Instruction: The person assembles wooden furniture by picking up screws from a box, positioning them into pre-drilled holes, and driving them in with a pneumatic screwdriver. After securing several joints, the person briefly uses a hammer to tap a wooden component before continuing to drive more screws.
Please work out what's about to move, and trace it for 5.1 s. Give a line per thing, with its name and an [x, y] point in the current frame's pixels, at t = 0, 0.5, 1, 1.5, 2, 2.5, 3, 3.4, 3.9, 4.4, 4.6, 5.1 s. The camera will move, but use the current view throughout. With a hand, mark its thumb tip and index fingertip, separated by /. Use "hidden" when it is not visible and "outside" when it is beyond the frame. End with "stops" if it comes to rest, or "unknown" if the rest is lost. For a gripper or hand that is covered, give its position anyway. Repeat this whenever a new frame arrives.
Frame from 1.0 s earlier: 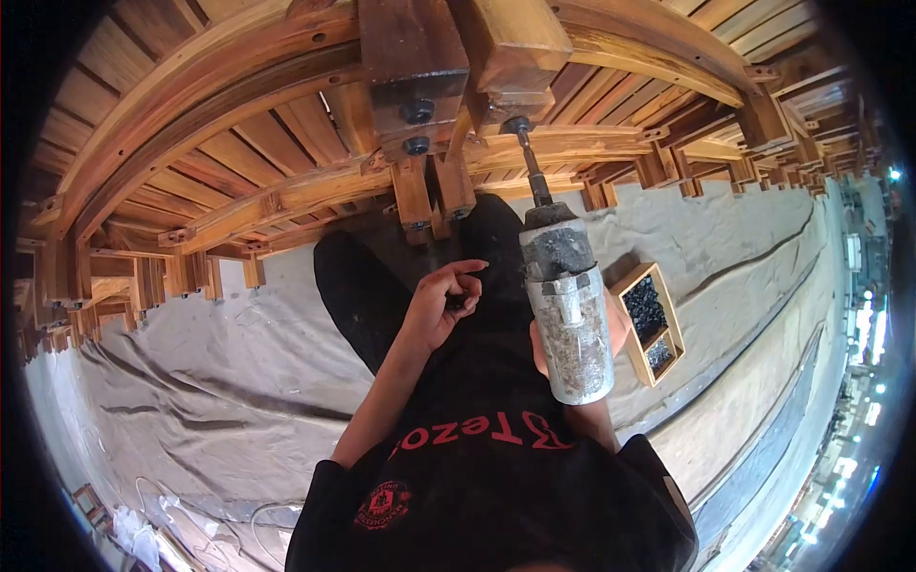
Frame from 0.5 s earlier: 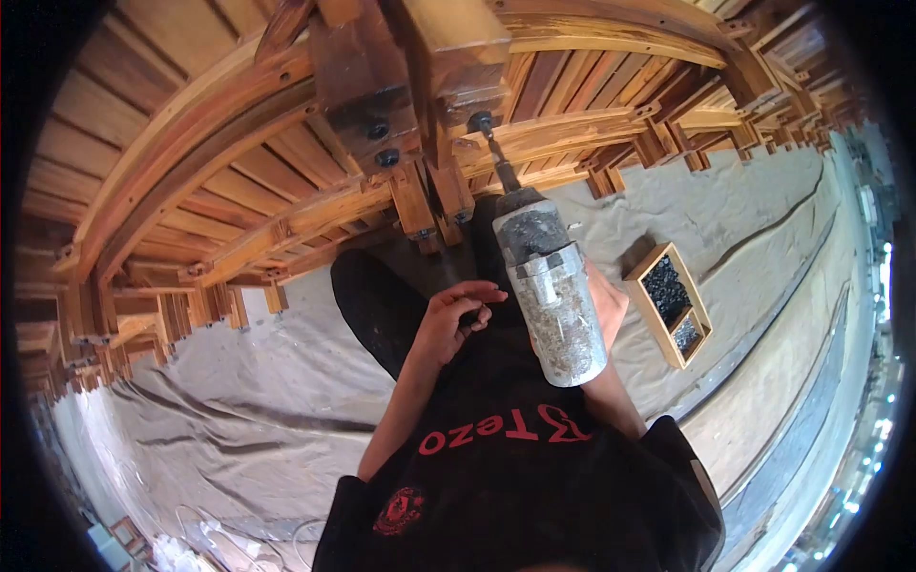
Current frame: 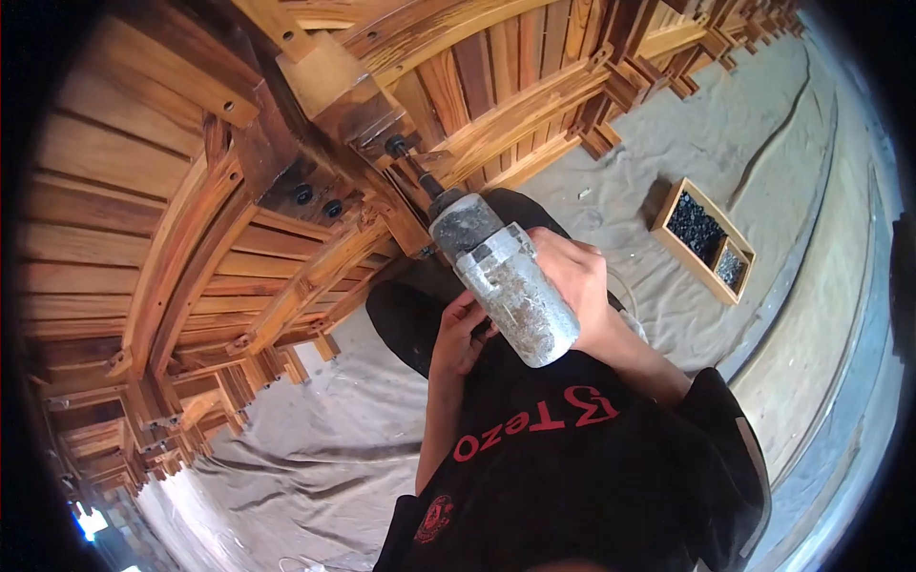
worn silver pneumatic screwdriver: [498, 275] [532, 300] [548, 303] [547, 298] [551, 292] [572, 302] [592, 295] [629, 264] [668, 263] [660, 232] [650, 228] [627, 215]
handful of black plastic foot glides: [479, 327] [479, 313] [487, 301] [487, 299] [464, 295] [464, 258] [483, 246] [543, 192] [615, 197] [512, 307] [508, 307] [502, 287]
small silver screw: hidden hidden hidden hidden hidden hidden [499, 213] [572, 139] [655, 74] [607, 54] [588, 63] [555, 63]
left hand: [488, 303]/[494, 288] [486, 288]/[489, 265] [490, 274]/[493, 251] [483, 268]/[498, 268] [460, 259]/[481, 244] [450, 220]/[461, 223] [473, 192]/[495, 204] [549, 115]/[584, 134] [633, 80]/[675, 87] [523, 294]/[521, 280] [501, 289]/[512, 279] [492, 263]/[513, 256]
right hand: [512, 296]/[518, 260] [535, 320]/[542, 287] [551, 322]/[559, 296] [547, 316]/[552, 291] [551, 313]/[556, 288] [572, 322]/[577, 297] [592, 318]/[597, 289] [614, 285]/[627, 256] [635, 252]/[651, 247] [598, 254]/[609, 242] [584, 262]/[593, 248] [534, 269]/[540, 251]

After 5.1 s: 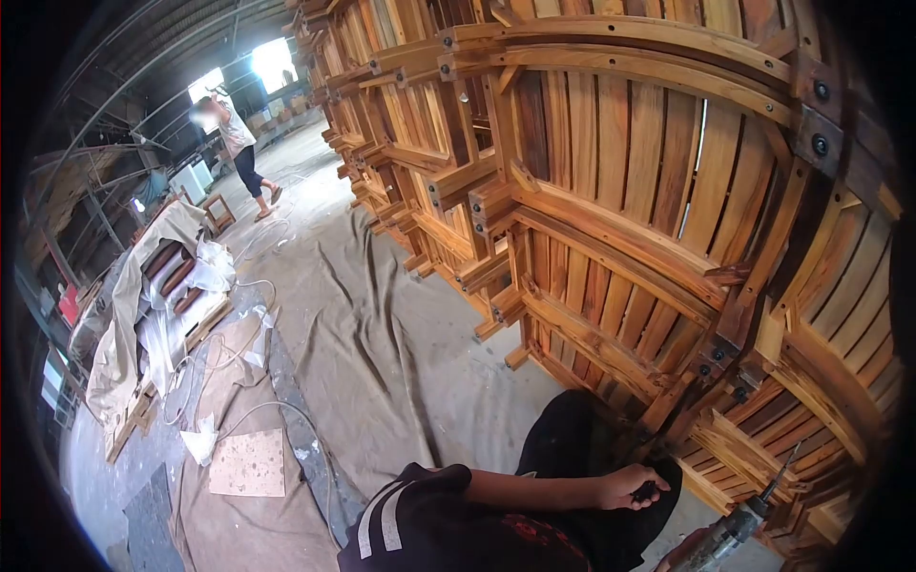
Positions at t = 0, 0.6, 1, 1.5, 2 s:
worn silver pneumatic screwdriver: [723, 536] [722, 546] [706, 560] [691, 564] [701, 564]
handful of black plastic foot glides: [646, 490] [712, 482] [732, 474] [765, 460] hidden
small silver screw: [796, 449] [794, 464] [788, 465] [778, 466] [768, 469]
left hand: [663, 478]/[669, 489] [740, 457]/[731, 480] [778, 435]/[774, 458] [802, 437]/[788, 462] [784, 453]/[777, 463]
right hand: [675, 502]/[687, 501] [670, 499]/[683, 494] [674, 518]/[688, 512] [686, 549]/[695, 556] [677, 551]/[704, 553]

